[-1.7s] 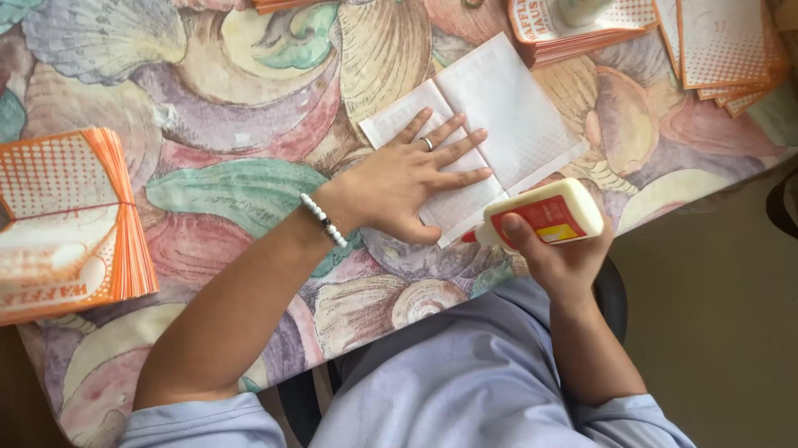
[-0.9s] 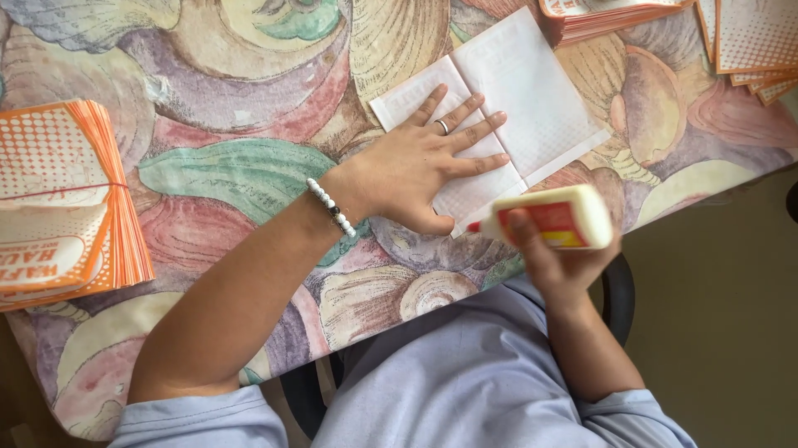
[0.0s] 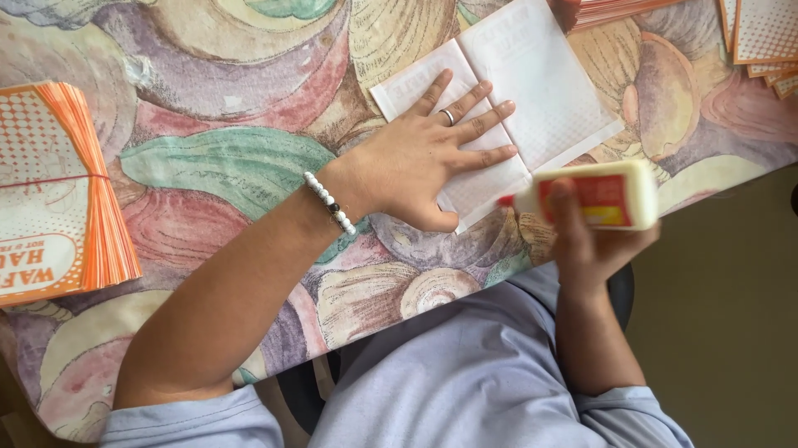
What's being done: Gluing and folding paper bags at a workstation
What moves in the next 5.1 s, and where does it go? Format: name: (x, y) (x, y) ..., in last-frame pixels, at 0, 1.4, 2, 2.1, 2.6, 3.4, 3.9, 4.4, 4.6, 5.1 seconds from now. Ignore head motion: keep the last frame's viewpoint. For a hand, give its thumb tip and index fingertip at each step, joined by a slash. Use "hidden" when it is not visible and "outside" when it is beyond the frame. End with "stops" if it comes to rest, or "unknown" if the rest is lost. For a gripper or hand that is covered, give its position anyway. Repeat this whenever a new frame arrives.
white glue bottle with red nozzle: (589, 198) (605, 187) (694, 172) (698, 170) (576, 231) (534, 250) (535, 245) (573, 227) (624, 203) (659, 183)
single Waffle Haus paper bag: (496, 107) (490, 112) (449, 129) (439, 130) (453, 130) stops
left hand: (452, 221)/(517, 152) (452, 222)/(519, 142) (463, 198)/(483, 151) (492, 211)/(499, 138) (471, 228)/(491, 174) (457, 239)/(483, 182) stops
right hand: (563, 175)/(578, 191) (584, 164)/(597, 177) (682, 150)/(714, 171) (683, 148)/(709, 165) (549, 216)/(566, 223) (501, 243)/(549, 229) (504, 230)/(519, 229) (548, 209)/(565, 225) (603, 179)/(633, 195) (643, 164)/(690, 186)

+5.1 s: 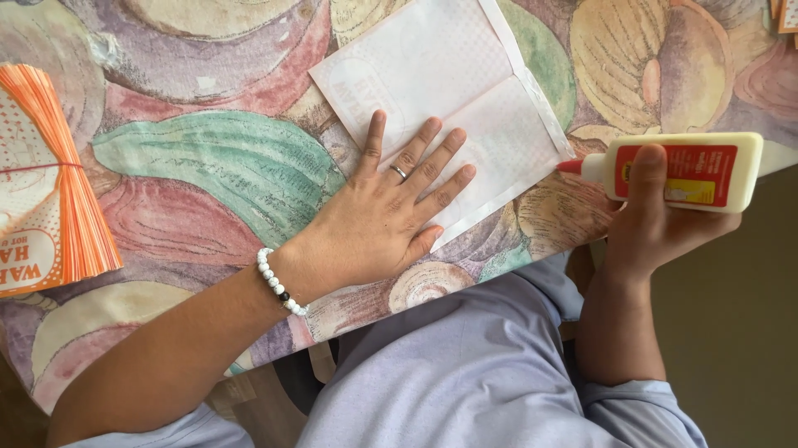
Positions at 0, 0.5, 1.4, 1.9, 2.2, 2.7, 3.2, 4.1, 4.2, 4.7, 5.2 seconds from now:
white glue bottle with red nozzle: (673, 172) (671, 165) (719, 132) (772, 96) stops
single Waffle Haus paper bag: (441, 118) (441, 116) (442, 113) (456, 123) (474, 143) (498, 191) (500, 166) (619, 142) (607, 148) (633, 127) (582, 123)
left hand: (446, 232)/(477, 167) (446, 231)/(478, 166) (445, 229)/(476, 168) (429, 211)/(472, 207) (440, 217)/(468, 218) (361, 60)/(389, 96) (494, 140)/(493, 133) (589, 145)/(589, 53) (571, 103)/(584, 70) (568, 119)/(564, 97) (514, 74)/(521, 60)
right hand: (657, 150)/(710, 175) (650, 140)/(679, 161) (699, 114)/(734, 125) (565, 105)/(638, 16) (491, 141)/outside (567, 217)/(553, 181) (554, 160)/(546, 141) (625, 132)/outside (621, 134)/outside (564, 164)/(651, 53) (587, 176)/(655, 26)

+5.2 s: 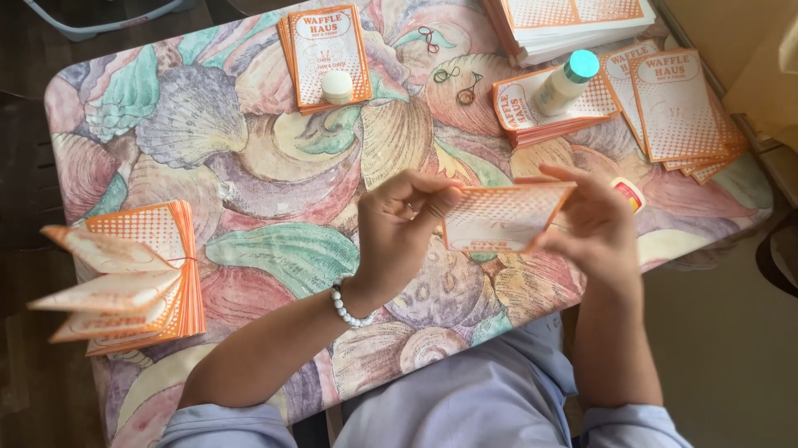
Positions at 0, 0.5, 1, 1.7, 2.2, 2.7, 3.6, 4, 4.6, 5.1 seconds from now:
single Waffle Haus paper bag: (503, 217) (496, 224) (506, 219) (506, 225) (474, 212) (496, 208) (503, 174) (694, 101) (650, 109) (654, 104)
stack of tall Waffle Haus bags: (675, 108) (675, 108) (675, 108) (675, 108) (675, 108) (675, 108) (675, 108) (675, 108) (675, 108) (653, 109)
left hand: (456, 193)/(459, 187) (459, 186)/(451, 192) (455, 180)/(453, 174) (445, 177)/(449, 171) (445, 179)/(453, 181) (416, 155)/(431, 160) (413, 126)/(424, 138) (554, 134)/(562, 140) (663, 139)/(618, 121) (658, 137)/(623, 123)
right hand: (519, 248)/(537, 167) (531, 248)/(559, 174) (577, 212)/(642, 153) (584, 210)/(647, 156) (471, 193)/(474, 179) (631, 201)/(631, 194) (608, 214)/(590, 179) (668, 134)/(696, 115) (669, 94)/(700, 100) (673, 95)/(693, 96)

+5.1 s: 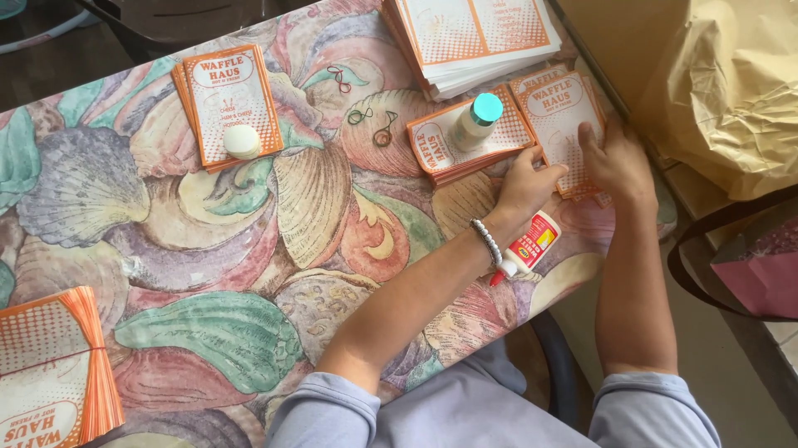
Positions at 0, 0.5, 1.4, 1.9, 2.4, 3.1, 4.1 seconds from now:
stack of tall Waffle Haus bags: (567, 134) (568, 143) (291, 200) (279, 201) (297, 200) (250, 195) (229, 212)
left hand: (570, 168)/(542, 149) (564, 175)/(562, 161) (325, 199)/(313, 197) (332, 211)/(318, 183) (345, 212)/(318, 171) (306, 199)/(313, 152) (298, 163)/(309, 161)
right hand: (582, 123)/(604, 118) (571, 134)/(589, 137) (358, 188)/(372, 152) (368, 203)/(366, 163) (375, 215)/(369, 158) (379, 191)/(402, 134) (373, 216)/(379, 213)

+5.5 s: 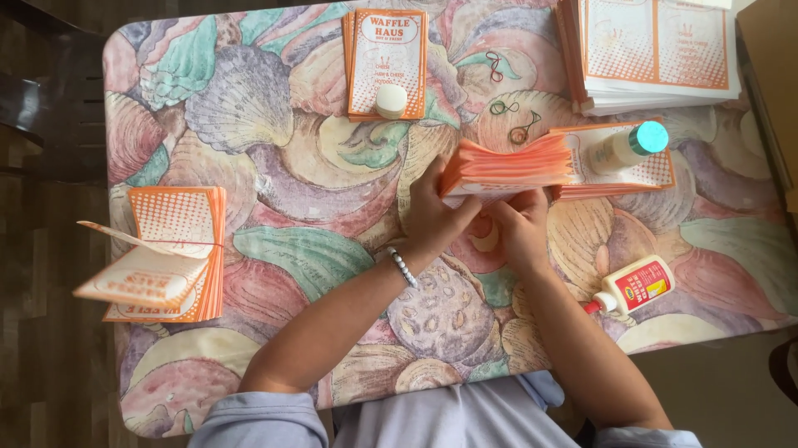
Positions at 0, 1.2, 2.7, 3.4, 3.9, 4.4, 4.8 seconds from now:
stack of tall Waffle Haus bags: (506, 168) (484, 169) (765, 133) (701, 139) (651, 150) (649, 155) (641, 160)
bottle with teal cap: (627, 147) (627, 147) hidden (608, 57) (651, 126) (638, 133) (642, 141)
left hand: (470, 200)/(461, 191) (436, 196)/(396, 107) (563, 148)/(565, 121) (640, 63)/(597, 48) (682, 140)/(637, 124) (659, 149)/(633, 129) (654, 166)/(632, 138)
right hand: (491, 208)/(501, 169) (547, 186)/(547, 177) outside (745, 162)/(738, 131) (673, 159)/(661, 145) (666, 159)/(658, 148) (669, 156)/(664, 141)

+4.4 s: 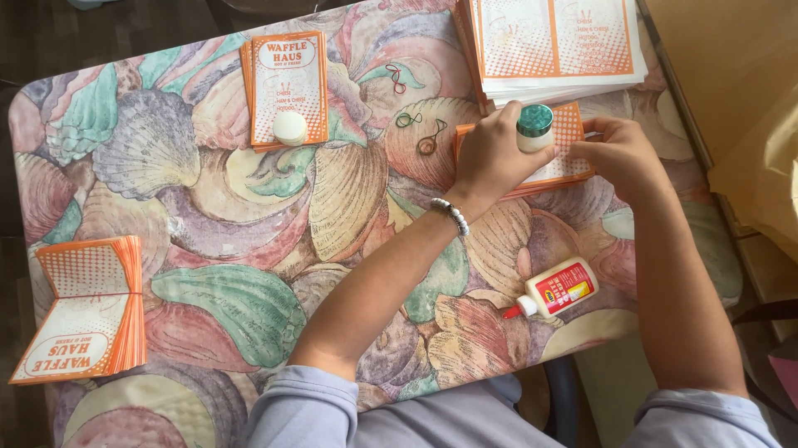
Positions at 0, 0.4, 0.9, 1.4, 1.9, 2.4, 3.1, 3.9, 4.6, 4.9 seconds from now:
stack of tall Waffle Haus bags: (555, 149) (548, 156) (519, 151) stops
small white jar: (289, 127) (289, 127) (289, 127) (299, 112) (309, 96) (308, 107) (307, 123) stops
stack of short Waffle Haus bags: (286, 90) (286, 90) (286, 90) (268, 74) (257, 68) (296, 127) (353, 188) (393, 248) (397, 251) (395, 260)
left hand: (555, 145)/(529, 127) (559, 161)/(531, 136) (465, 142)/(466, 110) (267, 97)/(249, 87) (251, 85)/(251, 76) (302, 174)/(279, 134) (346, 202)/(348, 199) (358, 267)/(360, 257) (371, 274)/(378, 266) (358, 278)/(359, 274)
right hand: (571, 152)/(565, 141) (573, 149)/(570, 133) (584, 76)/(595, 82) (267, 140)/(273, 125) (286, 106)/(307, 89) (316, 163)/(334, 145) (371, 212)/(387, 173) (411, 265)/(423, 221) (408, 273)/(418, 256) (397, 268)/(416, 254)

